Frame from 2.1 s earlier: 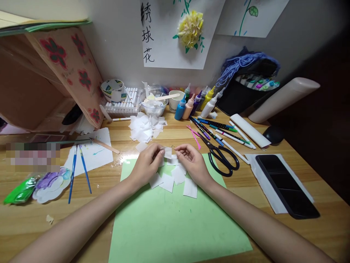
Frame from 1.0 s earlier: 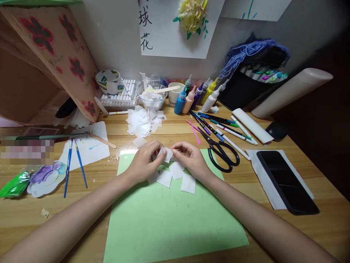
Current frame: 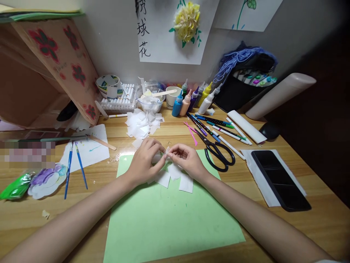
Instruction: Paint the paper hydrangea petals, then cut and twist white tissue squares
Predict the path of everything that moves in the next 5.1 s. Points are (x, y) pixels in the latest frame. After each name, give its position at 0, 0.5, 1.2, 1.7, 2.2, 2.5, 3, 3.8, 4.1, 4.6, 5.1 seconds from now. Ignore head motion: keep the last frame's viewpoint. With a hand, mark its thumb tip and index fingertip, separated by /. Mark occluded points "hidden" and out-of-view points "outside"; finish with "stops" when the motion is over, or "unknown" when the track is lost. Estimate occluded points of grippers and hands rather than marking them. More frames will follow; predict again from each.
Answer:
white tissue square: (166, 155) (167, 150) (166, 156) (168, 156) (172, 152) (170, 154) (168, 155) (166, 151) (166, 151) (165, 149) (164, 146)
thin white tissue square: hidden (151, 142) (152, 137) (154, 147) (136, 145) stops
thin white tissue square: hidden hidden hidden hidden hidden hidden hidden hidden hidden (178, 139) (159, 137)
left hand: (166, 156)/(165, 155) (149, 139)/(149, 146) (149, 138)/(152, 140) (149, 144)/(154, 140) (166, 159)/(165, 157) (165, 158)/(164, 158) (167, 159)/(163, 160) (165, 154)/(164, 157) (166, 155)/(163, 158) (160, 152)/(159, 156) (161, 150)/(159, 153)
right hand: (167, 154)/(168, 155) (172, 150)/(176, 153) (170, 154)/(169, 153) (173, 156)/(172, 157) (173, 151)/(174, 152) (172, 152)/(173, 154) (172, 153)/(172, 154) (170, 157)/(166, 155) (171, 155)/(167, 156) (181, 140)/(180, 144) (172, 149)/(167, 144)

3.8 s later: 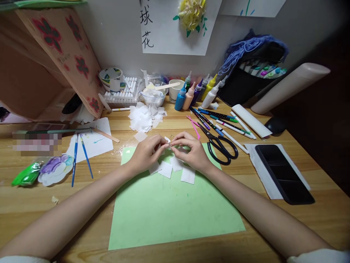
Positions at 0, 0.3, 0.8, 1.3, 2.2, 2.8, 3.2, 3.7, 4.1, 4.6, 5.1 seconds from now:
thin white tissue square: hidden hidden (181, 132) (162, 129) stops
left hand: (168, 146)/(167, 149) (169, 147)/(166, 150) (163, 144)/(161, 147) (163, 142)/(162, 145) (164, 145)/(165, 143) (162, 143)/(163, 140) (162, 144)/(163, 142) (162, 147)/(164, 144) (165, 146)/(164, 143) (168, 147)/(163, 141) (167, 147)/(159, 144)
right hand: (172, 149)/(169, 147) (174, 147)/(170, 148) (184, 132)/(182, 137) (175, 141)/(170, 136) (170, 146)/(165, 141) (169, 146)/(167, 142) (169, 145)/(170, 141) (169, 146)/(171, 142) (169, 146)/(172, 143) stops

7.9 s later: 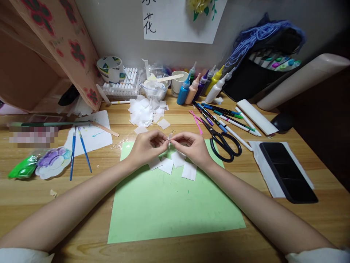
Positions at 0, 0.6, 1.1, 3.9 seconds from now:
white tissue square: (169, 141) (169, 141) (169, 143) (169, 130)
left hand: (169, 144)/(168, 143) (169, 145)/(167, 144) (169, 145)/(166, 146) (163, 180)/(174, 186)
right hand: (171, 143)/(170, 141) (171, 144)/(171, 143) (169, 144)/(171, 143) (175, 131)/(169, 131)

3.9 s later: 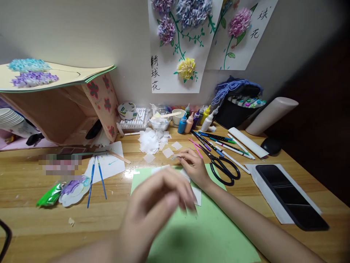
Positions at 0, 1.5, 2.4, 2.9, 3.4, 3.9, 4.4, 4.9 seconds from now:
white tissue square: (174, 157) (173, 162) (173, 164) (174, 164) (173, 165) (174, 161) (173, 157) (176, 154)
left hand: (176, 192)/(182, 200) (172, 166)/(172, 166) (173, 167)/(173, 167) (173, 167)/(172, 169) (172, 165)/(171, 166) (171, 163)/(169, 165) (169, 160)/(167, 165) (164, 155)/(163, 159)
right hand: (180, 157)/(174, 157) (177, 161)/(175, 158) (178, 164)/(176, 163) (178, 165)/(177, 164) (175, 169)/(175, 168) (177, 162)/(175, 161) (179, 161)/(175, 159) (181, 157)/(179, 155)

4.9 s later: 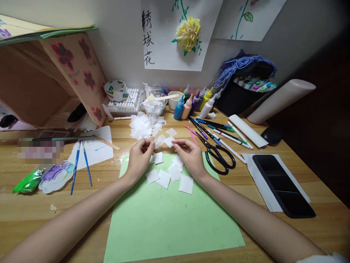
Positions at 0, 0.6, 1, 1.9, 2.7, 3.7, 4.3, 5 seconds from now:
white tissue square: (169, 142) (166, 148) (165, 150) (164, 154) (168, 146) hidden hidden hidden
layered white tissue square: (159, 158) (159, 158) (159, 158) (159, 158) (159, 158) (158, 158) (165, 151) (163, 146)
left hand: (155, 143)/(154, 146) (165, 152)/(165, 151) (164, 152)/(166, 152) (166, 152)/(164, 159) (151, 142)/(151, 152) (146, 143)/(147, 138) (163, 154)/(162, 152) (160, 146)/(159, 149)
right hand: (174, 145)/(172, 143) (169, 150)/(171, 143) (168, 151)/(171, 146) (168, 153)/(167, 152) (173, 148)/(173, 147) (164, 155)/(162, 158) (170, 151)/(170, 152) (168, 156)/(168, 152)

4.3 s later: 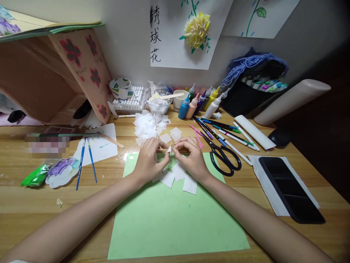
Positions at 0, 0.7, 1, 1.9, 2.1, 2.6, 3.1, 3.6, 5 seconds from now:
left hand: (167, 153)/(167, 150) (165, 145)/(163, 148) (168, 147)/(170, 149) (168, 151)/(167, 152) (168, 151)/(167, 152) (169, 152)/(169, 153) (169, 152)/(169, 153) (172, 155)/(173, 150) (168, 153)/(168, 154)

